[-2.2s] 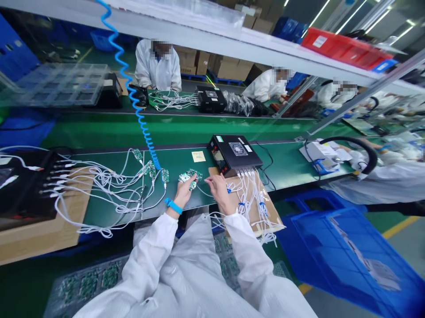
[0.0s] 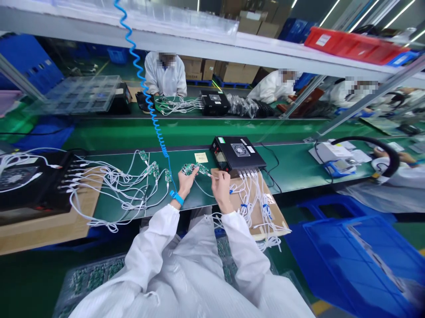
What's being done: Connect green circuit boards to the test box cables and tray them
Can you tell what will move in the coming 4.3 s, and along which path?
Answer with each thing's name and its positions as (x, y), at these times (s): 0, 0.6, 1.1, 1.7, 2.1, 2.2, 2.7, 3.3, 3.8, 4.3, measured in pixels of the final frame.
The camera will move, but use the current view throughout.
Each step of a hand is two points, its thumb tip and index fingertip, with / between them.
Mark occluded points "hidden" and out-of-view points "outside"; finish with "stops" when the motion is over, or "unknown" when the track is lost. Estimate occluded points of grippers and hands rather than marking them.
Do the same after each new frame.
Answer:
bunch of green circuit boards: (188, 169) (189, 176) (191, 182) (190, 182) (191, 182) (191, 182) (191, 183) (189, 182) (187, 175) hidden
left hand: (199, 167)/(195, 166) (197, 174)/(194, 173) (197, 179)/(195, 177) stops
right hand: (212, 177)/(210, 176) (202, 182)/(200, 180) (199, 181)/(197, 179) (197, 179)/(194, 178) (197, 179)/(195, 178) (197, 179)/(195, 177) (196, 179)/(193, 177) (195, 177)/(192, 177) (229, 188)/(227, 184) (229, 219)/(224, 216)

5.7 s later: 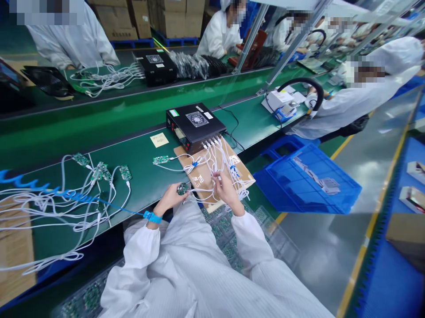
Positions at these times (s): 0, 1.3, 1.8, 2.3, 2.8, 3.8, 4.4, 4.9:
bunch of green circuit boards: (182, 188) (172, 182) (167, 179) (165, 180) (163, 181) stops
white test cable: (207, 189) (196, 179) (192, 177) (191, 176) (190, 177) (190, 180) stops
left hand: (188, 193)/(187, 193) (170, 171)/(170, 173) (172, 171)/(171, 170) (172, 171)/(170, 172) (170, 171)/(168, 172) (171, 172)/(170, 177) (173, 172)/(170, 176) (174, 175)/(173, 179)
right hand: (214, 178)/(212, 176) (192, 179)/(191, 177) (194, 175)/(194, 177) (194, 175)/(194, 181) (193, 175)/(195, 183) (188, 182)/(187, 185) stops

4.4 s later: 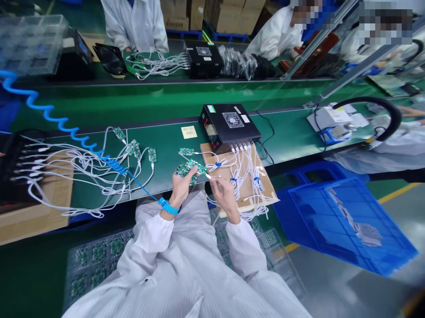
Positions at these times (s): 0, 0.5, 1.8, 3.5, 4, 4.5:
bunch of green circuit boards: (185, 171) (186, 173) (187, 172) (196, 179) (201, 180) (201, 184)
left hand: (200, 166)/(195, 169) (199, 169)/(196, 173) (196, 169)/(198, 162) (208, 192)/(215, 177) (215, 195)/(218, 180) (210, 184)/(214, 179)
right hand: (211, 180)/(208, 183) (210, 180)/(207, 183) (213, 179)/(211, 187) (214, 185)/(216, 178) (216, 187)/(219, 181) (221, 183)/(219, 175)

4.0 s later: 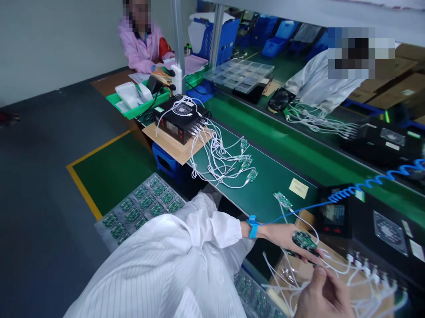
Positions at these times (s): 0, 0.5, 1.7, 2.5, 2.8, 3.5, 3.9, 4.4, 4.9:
bunch of green circuit boards: (303, 241) (292, 242) (269, 223) (267, 216) (265, 219) (272, 252) (281, 244) (285, 247) (272, 239)
green circuit board: hidden hidden (313, 239) (315, 241) (322, 246) stops
white test cable: (327, 265) (319, 256) (295, 246) (301, 247) (297, 243) stops
white test cable: hidden hidden hidden hidden hidden outside outside (313, 300) (311, 288)
left hand: (321, 275)/(325, 264) (307, 255)/(315, 255) (287, 231)/(280, 228) (281, 225)/(277, 218) (281, 230)/(274, 226) (278, 267)/(274, 264) (290, 263)/(284, 256) (301, 272)/(294, 264) (283, 256)/(278, 249)
right hand: (319, 267)/(320, 265) (327, 271)/(323, 259) (303, 249)/(296, 245) (327, 267)/(318, 261) (326, 301)/(319, 304) outside (315, 316)/(314, 298) (315, 300)/(340, 307) (313, 296)/(309, 288)

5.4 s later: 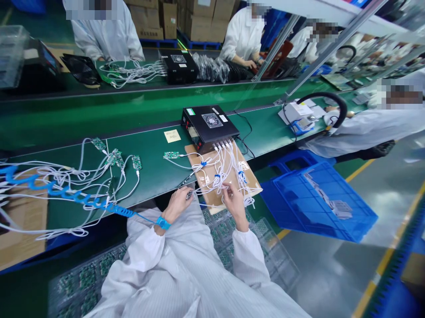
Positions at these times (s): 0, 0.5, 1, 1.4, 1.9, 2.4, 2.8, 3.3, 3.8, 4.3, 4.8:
bunch of green circuit boards: (189, 195) (182, 185) (171, 187) (178, 189) (182, 189) (169, 191) (193, 197) (189, 187) (167, 185) (164, 183) (162, 184)
white test cable: (218, 185) (213, 189) (188, 191) (197, 192) (193, 194) (197, 198) (205, 198) (206, 198) (194, 180) (186, 187) (183, 183)
left hand: (192, 195)/(194, 191) (191, 183)/(190, 181) (176, 186)/(178, 183) (182, 191)/(183, 188) (179, 194)/(186, 187) (179, 190)/(180, 187) (198, 199)/(199, 195) (189, 187)/(195, 183) (172, 183)/(174, 178) (174, 180)/(173, 181) (173, 179)/(173, 181)
right hand: (223, 188)/(221, 186) (221, 192)/(220, 186) (183, 194)/(183, 191) (183, 191)/(183, 192) (185, 193)/(185, 191) (196, 192)/(195, 187) (206, 196)/(205, 196) (208, 195)/(204, 195) (195, 184)/(192, 181) (183, 190)/(181, 190) (182, 183)/(179, 182)

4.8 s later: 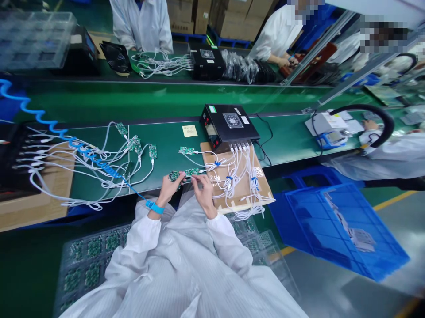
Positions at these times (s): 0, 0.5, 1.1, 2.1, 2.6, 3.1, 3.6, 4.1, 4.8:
bunch of green circuit boards: (174, 176) (174, 176) (176, 180) (184, 184) (182, 184) (178, 185) (184, 199) (180, 203) (176, 177)
green circuit board: (192, 172) (192, 172) (192, 172) (192, 172) (192, 172) (192, 172) (200, 180) (198, 180) (188, 170)
white test cable: (195, 178) (192, 178) (192, 178) (196, 182) (194, 182) (189, 181) (211, 174) (210, 174) (200, 181)
left hand: (186, 173)/(185, 174) (187, 173)/(186, 175) (187, 175)/(187, 176) (188, 180)/(190, 177) (189, 179)/(189, 176) (186, 179)/(184, 177) (189, 195)/(194, 191) (184, 198)/(187, 195) (182, 177)/(181, 175)
right hand: (194, 178)/(191, 176) (191, 178)/(189, 177) (191, 179)/(189, 177) (189, 180)/(191, 178) (190, 181)/(189, 180) (186, 182)/(183, 179) (212, 175)/(208, 170) (203, 176)/(200, 174) (199, 185)/(198, 180)

